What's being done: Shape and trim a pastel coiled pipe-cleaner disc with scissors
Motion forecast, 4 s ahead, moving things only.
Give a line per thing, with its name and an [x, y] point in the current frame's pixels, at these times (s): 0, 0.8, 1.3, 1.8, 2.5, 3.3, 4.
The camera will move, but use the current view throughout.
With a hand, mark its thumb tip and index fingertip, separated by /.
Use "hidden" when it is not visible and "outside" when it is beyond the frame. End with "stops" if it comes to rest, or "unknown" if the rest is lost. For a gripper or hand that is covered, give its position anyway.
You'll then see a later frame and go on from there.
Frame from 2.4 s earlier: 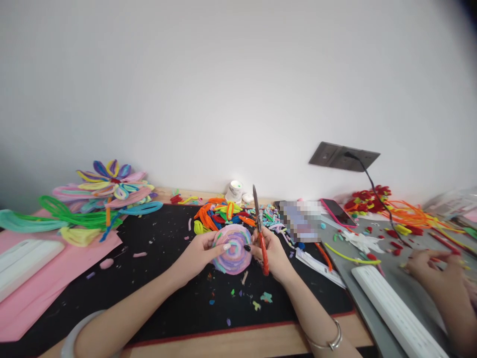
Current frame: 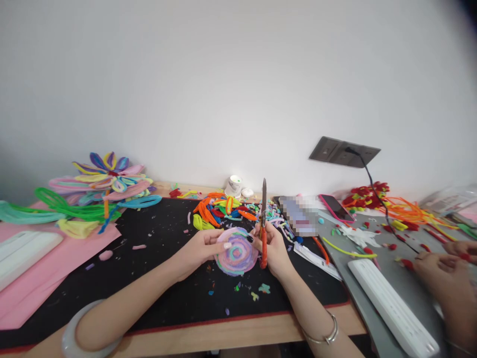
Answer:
pastel coiled pipe-cleaner disc: [236, 252] [231, 265] [231, 255] [238, 244] [223, 233] [221, 231] [220, 227]
red and yellow handled scissors: [264, 225] [256, 231] [258, 228] [269, 223] [252, 235] [244, 238] [241, 239]
left hand: [233, 245]/[239, 237] [229, 246]/[228, 246] [208, 214]/[206, 224] [203, 209]/[202, 205] [217, 230]/[215, 211] [221, 228]/[221, 221] [219, 223]/[221, 219]
right hand: [248, 241]/[257, 234] [242, 247]/[251, 239] [244, 244]/[254, 237] [253, 235]/[262, 231] [248, 242]/[261, 241] [244, 246]/[250, 242] [241, 246]/[249, 242]

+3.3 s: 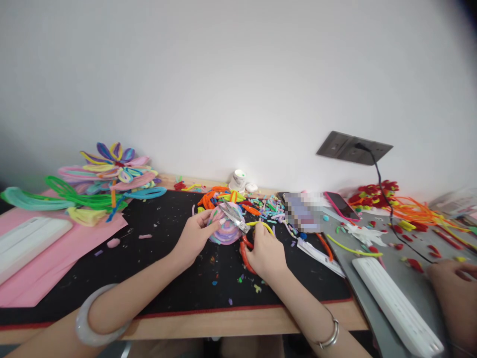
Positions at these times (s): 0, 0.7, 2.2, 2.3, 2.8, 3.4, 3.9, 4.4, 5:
pastel coiled pipe-cleaner disc: [226, 224] [225, 221] [230, 220] [229, 220] [234, 221] [238, 222] [240, 223] [226, 211] [225, 207]
red and yellow handled scissors: [247, 232] [245, 233] [255, 210] [254, 208] [262, 206] [268, 203] [269, 203] [248, 231] [243, 237]
left hand: [226, 221]/[226, 214] [224, 216]/[225, 212] [226, 215]/[228, 213] [227, 217]/[227, 214] [227, 216]/[226, 223] [233, 225]/[232, 231] [230, 222]/[228, 235] [218, 211]/[217, 223] [220, 212]/[221, 219]
right hand: [248, 240]/[254, 236] [244, 240]/[253, 236] [244, 221]/[254, 218] [241, 221]/[254, 219] [249, 216]/[258, 215] [255, 214]/[263, 213] [259, 213]/[266, 212] [244, 246]/[254, 240] [239, 248]/[249, 244]

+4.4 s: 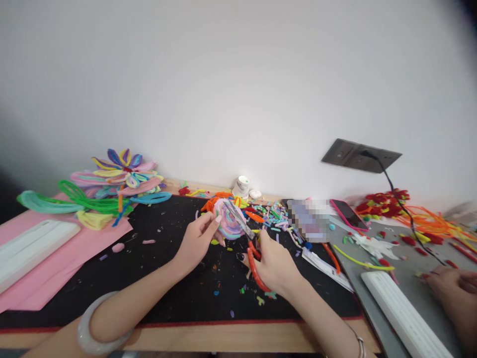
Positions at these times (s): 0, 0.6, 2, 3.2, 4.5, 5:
pastel coiled pipe-cleaner disc: [230, 219] [229, 214] [230, 217] [236, 224] [232, 231] [238, 245]
red and yellow handled scissors: [251, 240] [246, 246] [246, 248] [266, 216] [266, 222] [260, 219]
left hand: [221, 219]/[220, 231] [223, 220]/[224, 226] [227, 222]/[227, 229] [237, 233]/[235, 244] [232, 228]/[235, 226] [239, 243]/[243, 240]
right hand: [246, 254]/[257, 249] [242, 256]/[252, 253] [243, 265]/[253, 258] [248, 230]/[259, 228] [256, 233]/[268, 236] [248, 233]/[261, 231]

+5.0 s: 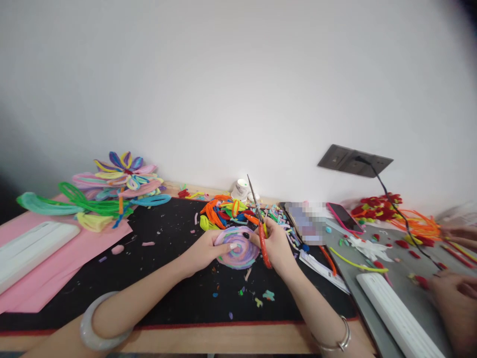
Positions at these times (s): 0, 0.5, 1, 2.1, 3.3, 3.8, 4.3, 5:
pastel coiled pipe-cleaner disc: [238, 247] [235, 245] [234, 262] [234, 261] [240, 276] [237, 263] [225, 236] [223, 235]
red and yellow handled scissors: [259, 222] [269, 218] [261, 220] [253, 223] [259, 221] [270, 217] [257, 237] [245, 243]
left hand: [239, 245]/[242, 242] [237, 243]/[240, 240] [240, 247]/[242, 243] [241, 248]/[232, 248] [242, 257]/[236, 254] [238, 246]/[235, 246] [228, 225]/[228, 222] [223, 221]/[226, 218]
right hand: [247, 235]/[260, 233] [252, 233]/[264, 228] [248, 235]/[257, 231] [239, 241]/[251, 233] [248, 248]/[253, 236] [258, 235]/[262, 231] [252, 248]/[262, 246] [238, 257]/[251, 249]

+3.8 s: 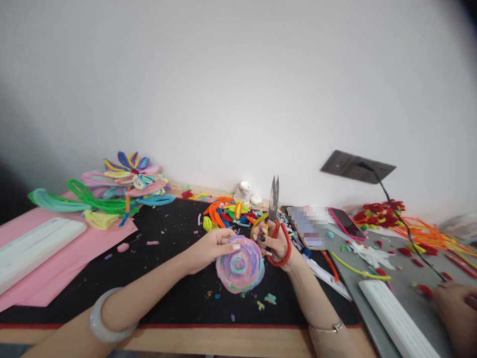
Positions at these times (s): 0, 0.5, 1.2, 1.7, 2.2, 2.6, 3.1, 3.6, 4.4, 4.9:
pastel coiled pipe-cleaner disc: [240, 265] [229, 237] [226, 237] [227, 236] [226, 235] [226, 232] [233, 239] [236, 239] [238, 242] [232, 249]
red and yellow handled scissors: [273, 220] [260, 239] [247, 246] [246, 247] [242, 247] [242, 246] [266, 222] [268, 225] [269, 228] [263, 231]
left hand: [242, 247]/[238, 247] [232, 226]/[231, 224] [227, 223]/[229, 220] [228, 223]/[230, 219] [227, 222]/[228, 217] [226, 220]/[228, 216] [233, 226]/[234, 219] [232, 227]/[236, 227] [239, 240]/[239, 238] [240, 251]/[242, 243]
right hand: [261, 237]/[265, 234] [254, 250]/[264, 249] [240, 259]/[253, 252] [238, 260]/[251, 255] [237, 261]/[248, 256] [239, 257]/[247, 257] [250, 235]/[261, 232] [251, 240]/[262, 236] [251, 242]/[261, 238] [251, 250]/[254, 244]

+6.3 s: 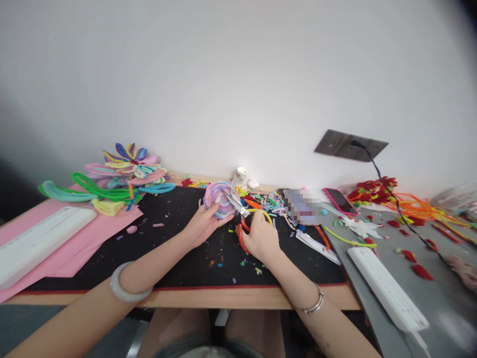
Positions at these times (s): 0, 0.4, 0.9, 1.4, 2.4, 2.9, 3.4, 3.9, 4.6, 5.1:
pastel coiled pipe-cleaner disc: [221, 201] [220, 199] [220, 199] [222, 200] [223, 198] [223, 198] [221, 198] [227, 205] [233, 236] [233, 238]
red and yellow handled scissors: [245, 215] [245, 215] [245, 215] [245, 216] [243, 215] [243, 215] [243, 214] [265, 207] [259, 210] [261, 209]
left hand: [222, 200]/[227, 195] [219, 199]/[224, 193] [221, 200]/[224, 191] [223, 200]/[228, 190] [225, 198]/[231, 190] [224, 198]/[233, 191] [223, 197]/[226, 188] [225, 204]/[231, 197] [235, 227]/[242, 221] [235, 231]/[241, 227]
right hand: [240, 224]/[252, 220] [241, 224]/[251, 220] [241, 224]/[251, 220] [238, 225]/[250, 221] [240, 222]/[250, 221] [240, 221]/[249, 221] [239, 221]/[249, 223] [255, 211]/[260, 217] [246, 221]/[255, 219] [247, 221]/[255, 219]

